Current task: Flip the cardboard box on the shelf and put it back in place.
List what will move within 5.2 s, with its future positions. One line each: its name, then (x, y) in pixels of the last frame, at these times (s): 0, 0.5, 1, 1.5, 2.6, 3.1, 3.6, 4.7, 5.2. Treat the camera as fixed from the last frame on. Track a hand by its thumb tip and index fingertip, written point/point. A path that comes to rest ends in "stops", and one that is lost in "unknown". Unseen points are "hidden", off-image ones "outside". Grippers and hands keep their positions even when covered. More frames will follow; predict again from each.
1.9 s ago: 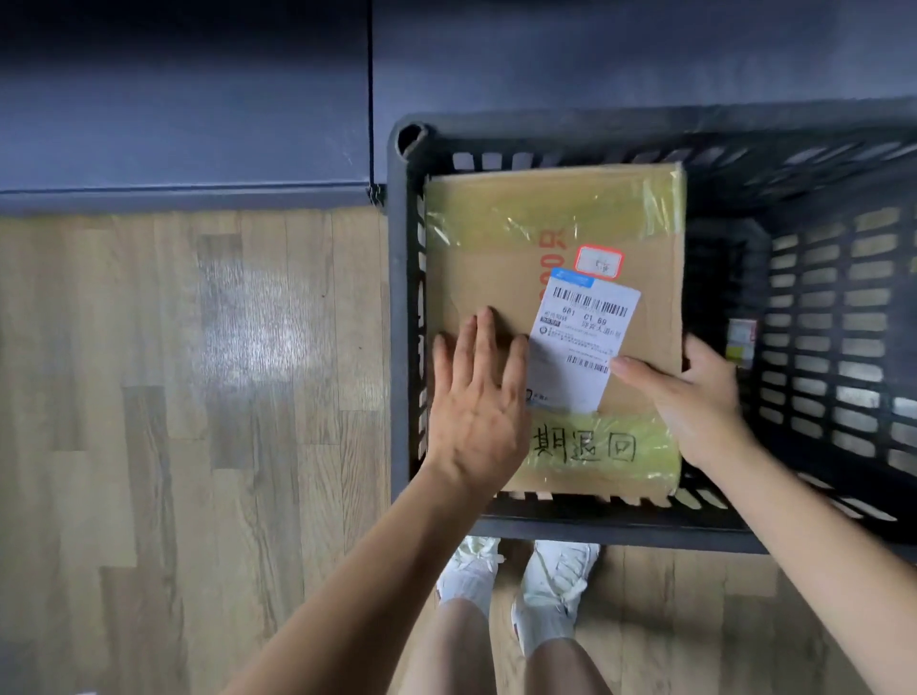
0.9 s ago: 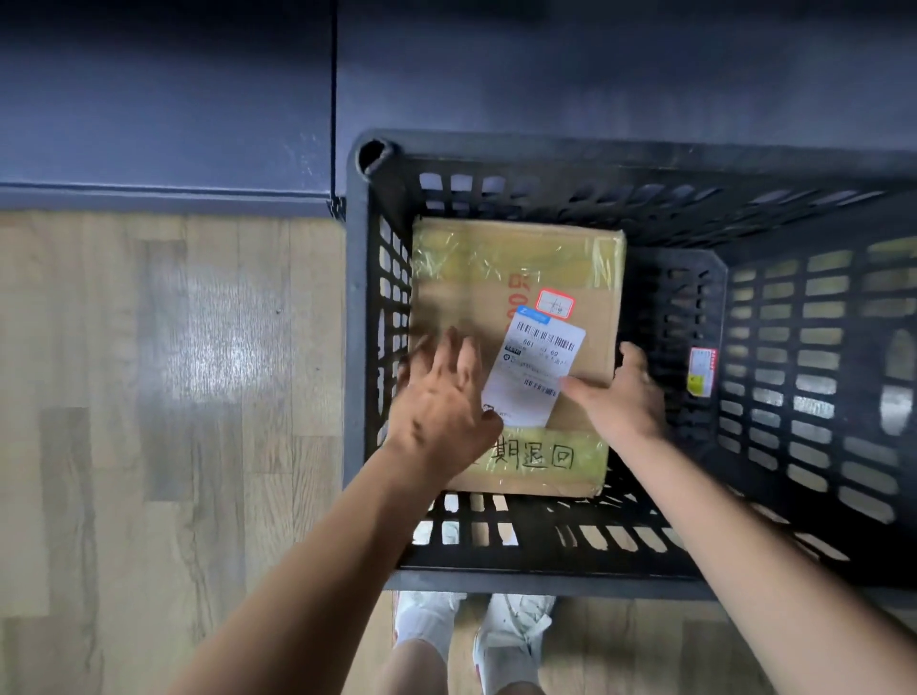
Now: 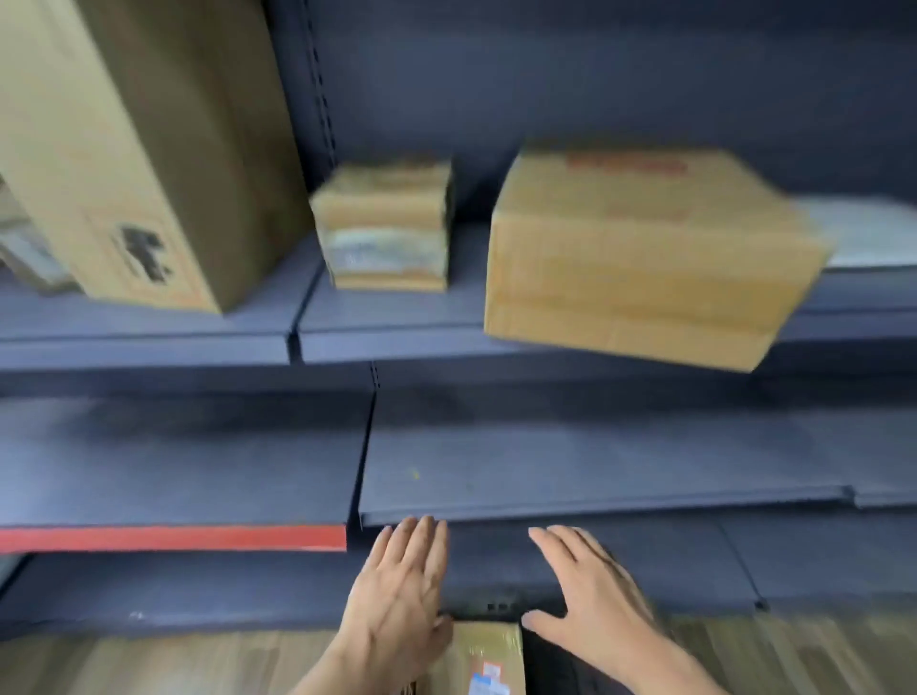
left hand: outside/(422, 570) (374, 309)/(368, 88) unknown
right hand: (505, 626)/(523, 527) (576, 153)/outside unknown

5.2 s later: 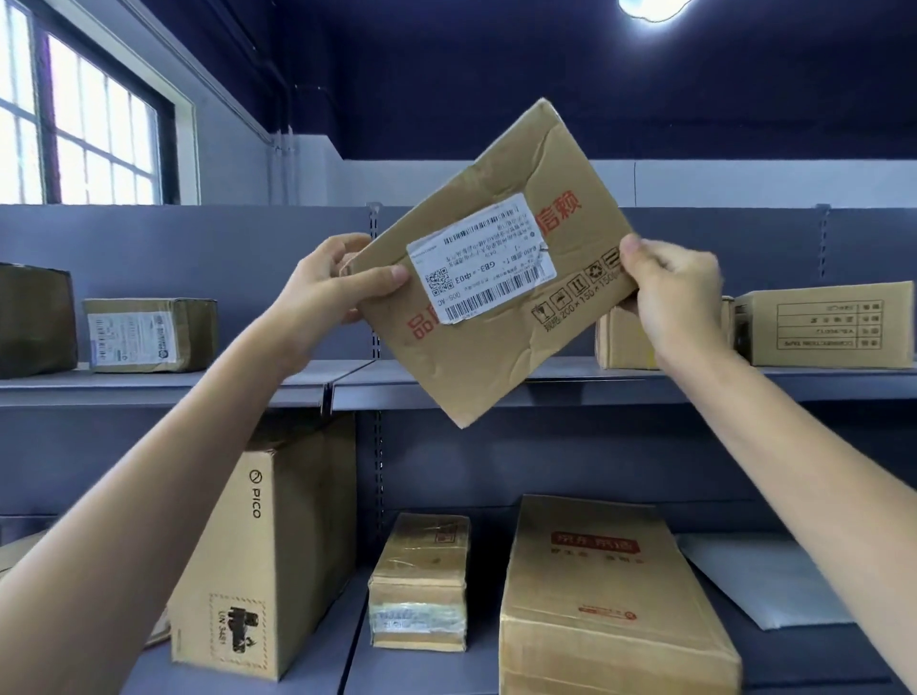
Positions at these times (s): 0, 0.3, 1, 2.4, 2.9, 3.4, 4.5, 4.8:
cardboard box with red lettering and tilted white label: (494, 262) (489, 257) (500, 269) (489, 259) (473, 268) (451, 326) (422, 311) (370, 307)
left hand: (406, 271)/(390, 239) (406, 295)/(413, 260) (420, 312)/(425, 297) (431, 305)/(372, 272) (388, 287)/(357, 269) (378, 333)/(347, 308) (345, 316)/(295, 271) (292, 315)/(219, 252)
right hand: (622, 231)/(598, 258) (606, 180)/(615, 233) (536, 279)/(568, 225) (565, 329)/(599, 291) (613, 288)/(622, 254) (500, 351)/(545, 270) (471, 328)/(514, 283) (422, 317)/(461, 271)

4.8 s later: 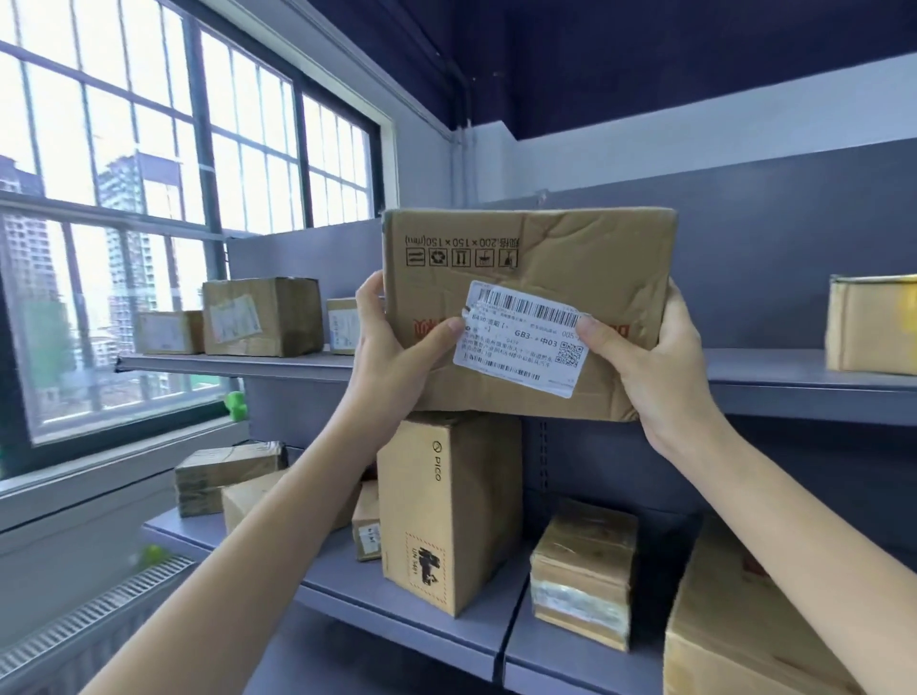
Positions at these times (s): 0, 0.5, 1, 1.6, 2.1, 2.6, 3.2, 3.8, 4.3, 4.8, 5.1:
cardboard box with red lettering and tilted white label: (526, 311) (407, 325) (351, 317) (412, 316) (432, 310) (444, 309) (449, 312) (468, 313) (478, 312) (482, 312) (472, 310)
left hand: (457, 321)/(404, 272) (319, 335)/(285, 290) (273, 328)/(243, 290) (351, 320)/(329, 288) (371, 321)/(356, 291) (381, 323)/(366, 293) (408, 330)/(397, 242) (428, 329)/(421, 254) (444, 327)/(434, 258) (448, 328)/(438, 260) (449, 318)/(439, 258)
right hand: (575, 321)/(623, 267) (415, 337)/(470, 283) (330, 323)/(395, 270) (407, 315)/(459, 272) (427, 310)/(465, 278) (441, 310)/(477, 278) (450, 319)/(464, 237) (473, 318)/(487, 251) (484, 316)/(498, 252) (488, 317)/(502, 254) (480, 301)/(496, 245)

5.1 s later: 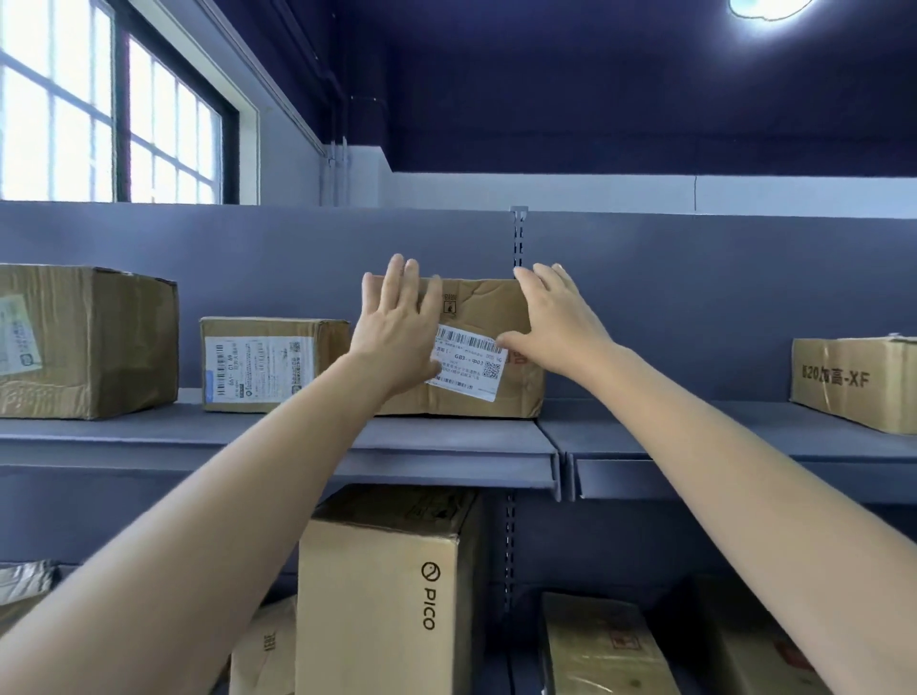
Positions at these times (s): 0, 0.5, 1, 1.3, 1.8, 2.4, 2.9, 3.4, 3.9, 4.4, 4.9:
cardboard box with yellow tape stripe: (860, 383) (860, 383) (860, 383) (860, 383) (860, 383) (860, 383) (860, 383) (860, 383) (831, 379) (832, 374) (886, 313)
left hand: (440, 359)/(430, 269) (473, 407)/(476, 323) (587, 665)/(542, 489) outside/(779, 507) outside outside outside outside outside/(873, 392) outside/(909, 397) outside
right hand: (495, 336)/(519, 260) (620, 410)/(624, 339) outside/(877, 470) outside outside outside outside outside outside outside outside

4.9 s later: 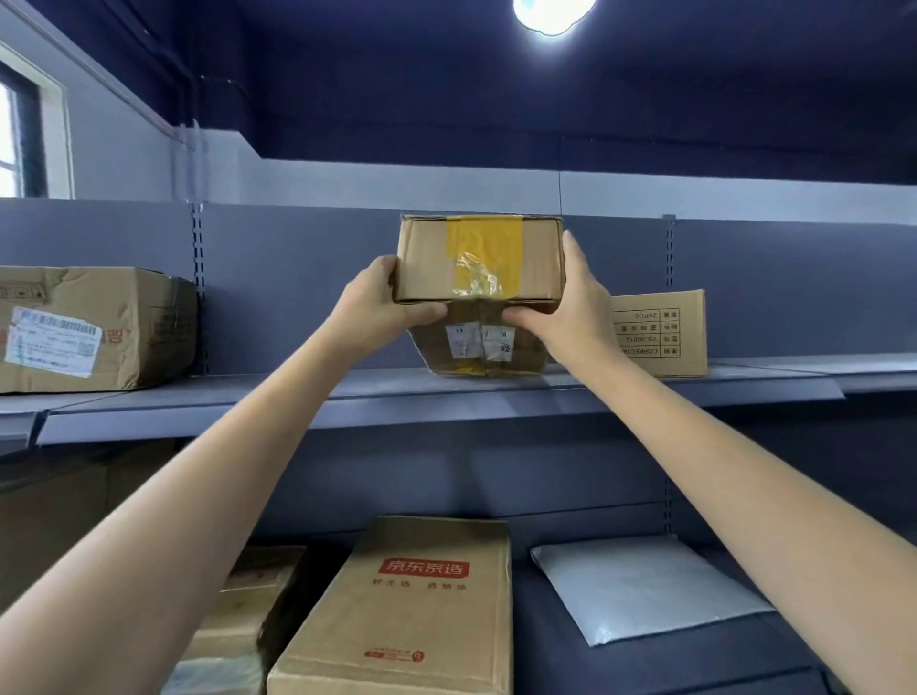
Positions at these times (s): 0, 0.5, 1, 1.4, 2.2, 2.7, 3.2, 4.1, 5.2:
cardboard box with yellow tape stripe: (480, 289) (471, 278) (451, 297) (527, 235) (458, 297) (446, 332) (455, 515) (425, 410) (264, 314)
left hand: (445, 305)/(413, 263) (417, 174)/(400, 156) (452, 132)/(436, 107) (426, 253)/(334, 175) (335, 301)/(320, 292) (334, 307)/(288, 255) (396, 498)/(426, 431) (355, 422)/(366, 403) (128, 348)/(116, 296)
right hand: (502, 304)/(563, 226) (513, 229)/(582, 171) (526, 282)/(550, 213) (623, 295)/(623, 297) (559, 304)/(542, 292) (555, 333)/(537, 328) (529, 389)/(495, 358) (492, 415)/(477, 368) (304, 379)/(339, 275)

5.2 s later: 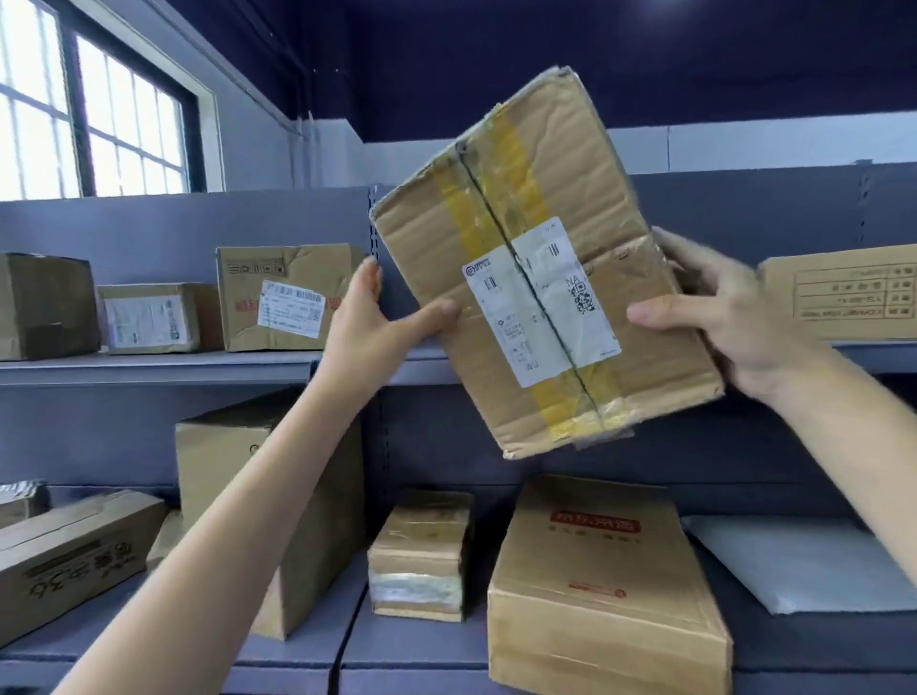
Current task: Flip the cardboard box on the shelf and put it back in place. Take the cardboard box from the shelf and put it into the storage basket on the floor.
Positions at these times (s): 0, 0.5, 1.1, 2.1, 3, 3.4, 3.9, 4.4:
cardboard box with yellow tape stripe: (545, 272) (469, 286) (462, 274) (466, 291) stops
left hand: (468, 300)/(413, 261) (384, 268)/(369, 243) (343, 255)/(343, 234) (400, 327)/(380, 296) (460, 312)/(450, 274) (598, 334)/(570, 292) (696, 329)/(664, 280) (755, 321)/(727, 280)
right hand: (630, 324)/(614, 233) (506, 248)/(482, 186) (491, 211)/(524, 139) (501, 328)/(534, 262) (581, 325)/(597, 279) (713, 343)/(705, 297) (844, 350)/(834, 301) outside

